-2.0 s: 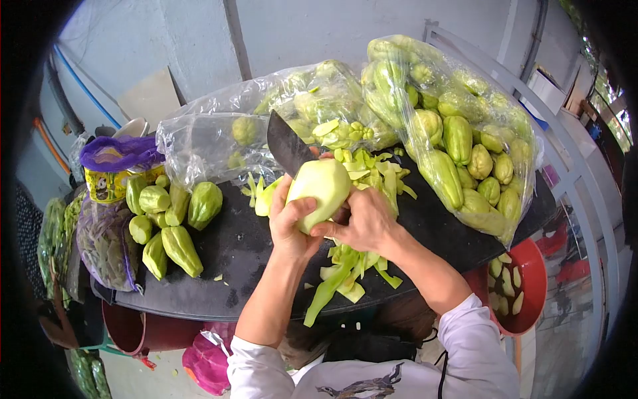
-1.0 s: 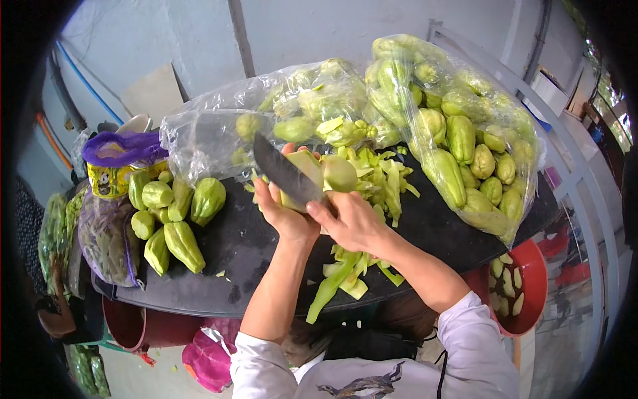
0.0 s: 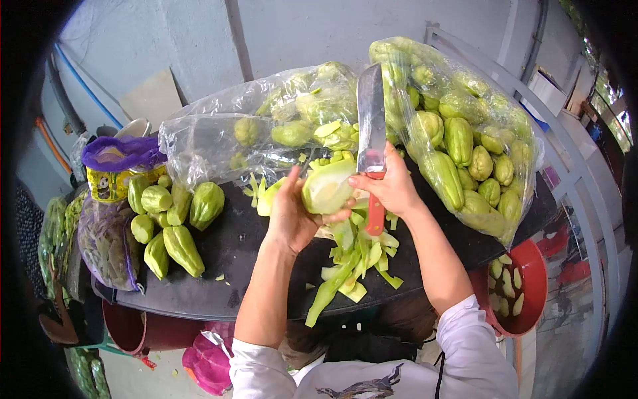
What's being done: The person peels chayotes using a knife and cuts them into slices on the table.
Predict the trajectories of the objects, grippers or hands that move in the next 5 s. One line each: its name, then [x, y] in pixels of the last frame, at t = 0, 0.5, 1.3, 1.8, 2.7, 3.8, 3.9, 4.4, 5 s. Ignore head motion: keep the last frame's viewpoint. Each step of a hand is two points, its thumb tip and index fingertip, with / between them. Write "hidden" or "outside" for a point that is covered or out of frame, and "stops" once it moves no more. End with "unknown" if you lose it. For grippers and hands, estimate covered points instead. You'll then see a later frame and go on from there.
large knife with red handle: [373, 148] [327, 172] [319, 181] [319, 178] [315, 178] [288, 209] [284, 217] [280, 216] [279, 200]
peeled chayote half: [327, 188] [279, 176] [264, 180] [286, 189] [288, 192] [257, 180] [250, 184] [244, 186] [274, 182]
left hand: [293, 166]/[325, 168] [245, 170]/[273, 152] [230, 173]/[256, 154] [249, 169]/[283, 152] [244, 178]/[276, 161] [218, 185]/[242, 158] [211, 191]/[233, 160] [209, 196]/[227, 164] [240, 185]/[257, 161]
right hand: [349, 177]/[362, 149] [334, 196]/[337, 189] [325, 206]/[331, 201] [323, 206]/[327, 203] [317, 206]/[321, 200] [320, 218]/[321, 208] [314, 224]/[315, 215] [315, 225]/[314, 216] [314, 214]/[313, 203]

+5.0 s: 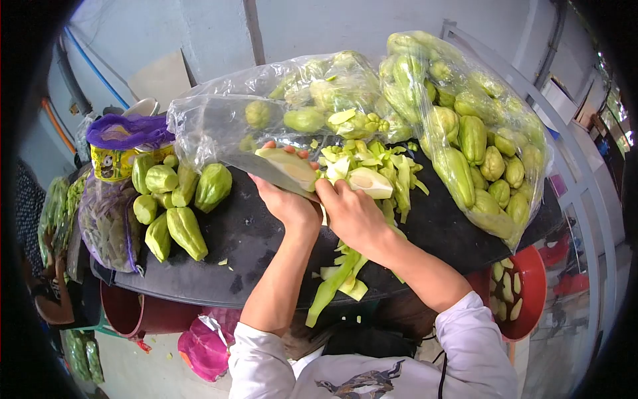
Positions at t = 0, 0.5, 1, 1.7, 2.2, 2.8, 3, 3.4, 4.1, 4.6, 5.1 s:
large knife with red handle: [291, 185] [290, 182] [328, 162] [303, 184] [298, 183] [352, 147] [376, 140] [394, 134] [395, 135] [396, 136] [383, 141]
peeled chayote half: [287, 166] [286, 163] [292, 165] [270, 160] [271, 158] [287, 165] [283, 166] [268, 152] [267, 177] stops
peeled chayote half: [371, 183] [371, 183] [371, 183] [371, 183] [371, 183] [371, 183] [371, 183] [371, 183] [371, 183] [372, 168] [337, 156]
left hand: [252, 167]/[271, 143] [247, 165]/[273, 141] [258, 150]/[287, 142] [233, 163]/[259, 142] [231, 165]/[258, 143] [253, 149]/[289, 136] [255, 150]/[286, 140] [283, 147]/[269, 133] [369, 197]/[380, 163] [376, 177]/[379, 145] [336, 145]/[325, 135]
right hand: [326, 201]/[326, 190] [326, 197]/[327, 184] [339, 185]/[342, 176] [336, 199]/[337, 190] [330, 197]/[332, 189] [356, 173]/[361, 169] [374, 161]/[379, 162] [392, 154]/[394, 152] [398, 156]/[401, 154] [401, 155]/[406, 155] [389, 161]/[395, 161]

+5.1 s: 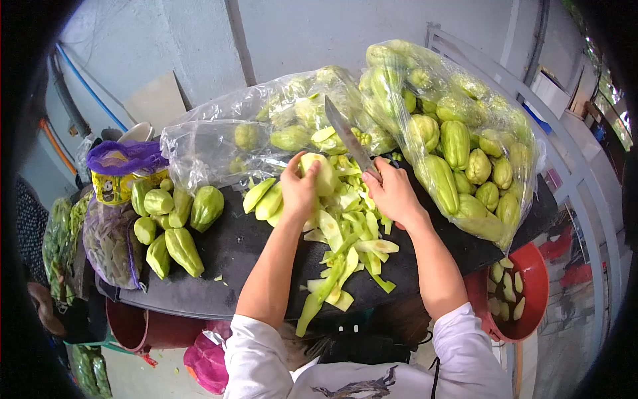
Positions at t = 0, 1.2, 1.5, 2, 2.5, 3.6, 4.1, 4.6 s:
large knife with red handle: [360, 156] [326, 184] [325, 181] [324, 175] [323, 173] [285, 208] [288, 199] [287, 192]
peeled chayote half: [318, 174] [267, 166] [272, 169] [301, 178] [303, 179] [246, 176] [261, 174] [273, 173]
left hand: [316, 163]/[307, 154] [239, 157]/[263, 142] [244, 158]/[268, 143] [270, 162]/[294, 152] [272, 162]/[296, 154] [211, 182]/[234, 156] [230, 177]/[251, 153] [239, 177]/[263, 153]
right hand: [366, 175]/[373, 175] [332, 200]/[340, 205] [329, 200]/[340, 206] [322, 195]/[329, 204] [324, 194]/[325, 205] [314, 220]/[315, 212] [322, 216]/[318, 207] [321, 212]/[319, 203]

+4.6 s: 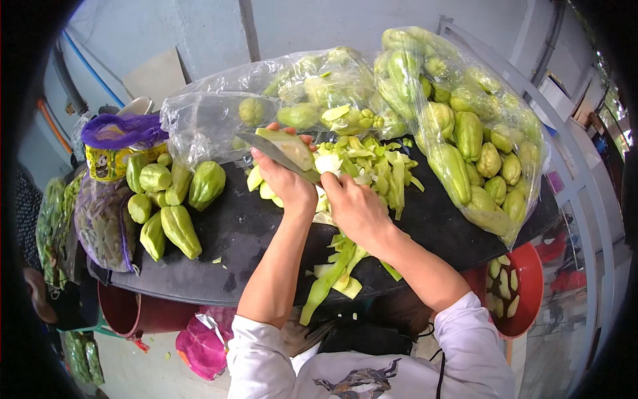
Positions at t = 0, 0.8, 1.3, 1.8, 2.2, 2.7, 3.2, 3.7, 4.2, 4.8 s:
large knife with red handle: [299, 170] [329, 158] [339, 153] [299, 183] [299, 180] [304, 165] [358, 140] [353, 139] [336, 150] [353, 149]
peeled chayote half: [287, 148] [298, 147] [289, 147] [270, 149] [273, 149] [303, 151] [293, 151] [295, 151] [299, 148] [287, 147]
left hand: [249, 150]/[276, 126] [276, 137]/[302, 122] [255, 136]/[290, 118] [232, 147]/[258, 126] [236, 148]/[262, 126] [263, 148]/[291, 129] [259, 136]/[295, 120] [265, 130]/[297, 120] [337, 140]/[287, 130] [262, 123]/[283, 124]
right hand: [335, 193]/[333, 183] [340, 178]/[337, 171] [351, 171]/[356, 169] [334, 199]/[331, 189] [334, 200]/[329, 189] [341, 191]/[337, 178] [357, 166]/[361, 162] [364, 164]/[373, 162] [358, 175]/[370, 162] [362, 170]/[373, 165]

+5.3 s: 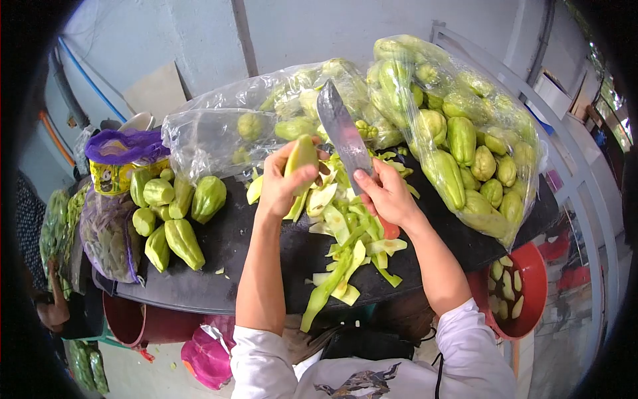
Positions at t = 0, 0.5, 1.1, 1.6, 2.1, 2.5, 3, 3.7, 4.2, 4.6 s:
large knife with red handle: [356, 158] [359, 154] [359, 150] [361, 155] [361, 154] [359, 158] [365, 155] [363, 167] [357, 296] [389, 200]
peeled chayote half: [301, 160] [337, 193] [325, 181] [289, 165] [262, 163] [264, 170] [256, 174] stops
whole green chayote: [207, 199] [207, 199] [207, 199] [207, 199] [207, 199] [207, 199] [215, 193] [219, 194] [214, 183] [208, 181]
pile of chayote peels: [349, 217] [349, 217] [349, 217] [349, 217] [349, 217] [349, 217] [349, 217] [349, 217] [349, 217] [356, 193]
left hand: [313, 166]/[318, 141] [346, 216]/[351, 179] [347, 206]/[346, 165] [267, 136]/[307, 139] [276, 161]/[257, 153] [275, 170]/[262, 165] [223, 206]/[214, 172] [231, 189]/[215, 168] [212, 175]/[197, 168] [202, 172]/[188, 168]
right hand: [356, 174]/[356, 178] [350, 210]/[368, 194] [358, 180]/[362, 193] [377, 153]/[372, 188] [374, 155]/[371, 184] [370, 157]/[369, 183] [359, 171]/[367, 174] [362, 187]/[366, 176] [378, 303]/[385, 298] [404, 210]/[405, 207]

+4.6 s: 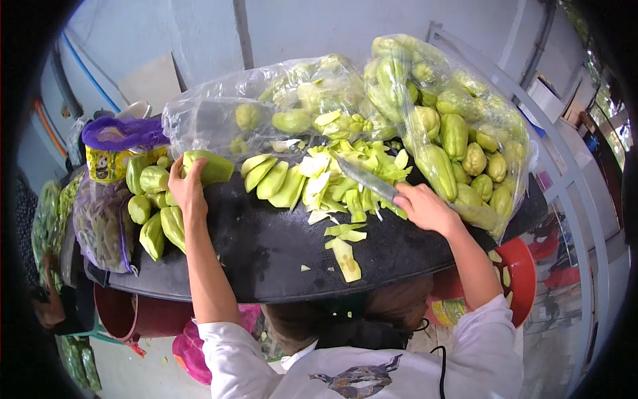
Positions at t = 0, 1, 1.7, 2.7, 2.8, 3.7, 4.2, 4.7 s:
large knife with red handle: [384, 190] [380, 170] [358, 123] [314, 159] [315, 163] [343, 141] [328, 153] [344, 142]
whole green chayote: [207, 168] [257, 135] [319, 149] [308, 152] [311, 155] [326, 164] stops
left hand: [201, 158]/[187, 155] [227, 121]/[248, 120] [292, 134]/[327, 139] [275, 142]/[308, 146] [279, 144]/[313, 149] [294, 149]/[331, 153] [294, 150]/[327, 152] [287, 151]/[328, 147]
right hand: [398, 200]/[400, 197] [391, 181]/[393, 181] [350, 145]/[353, 135] [340, 160]/[352, 157] [340, 160]/[353, 157] [357, 152]/[366, 153] [354, 160]/[358, 156] [365, 150]/[370, 152]

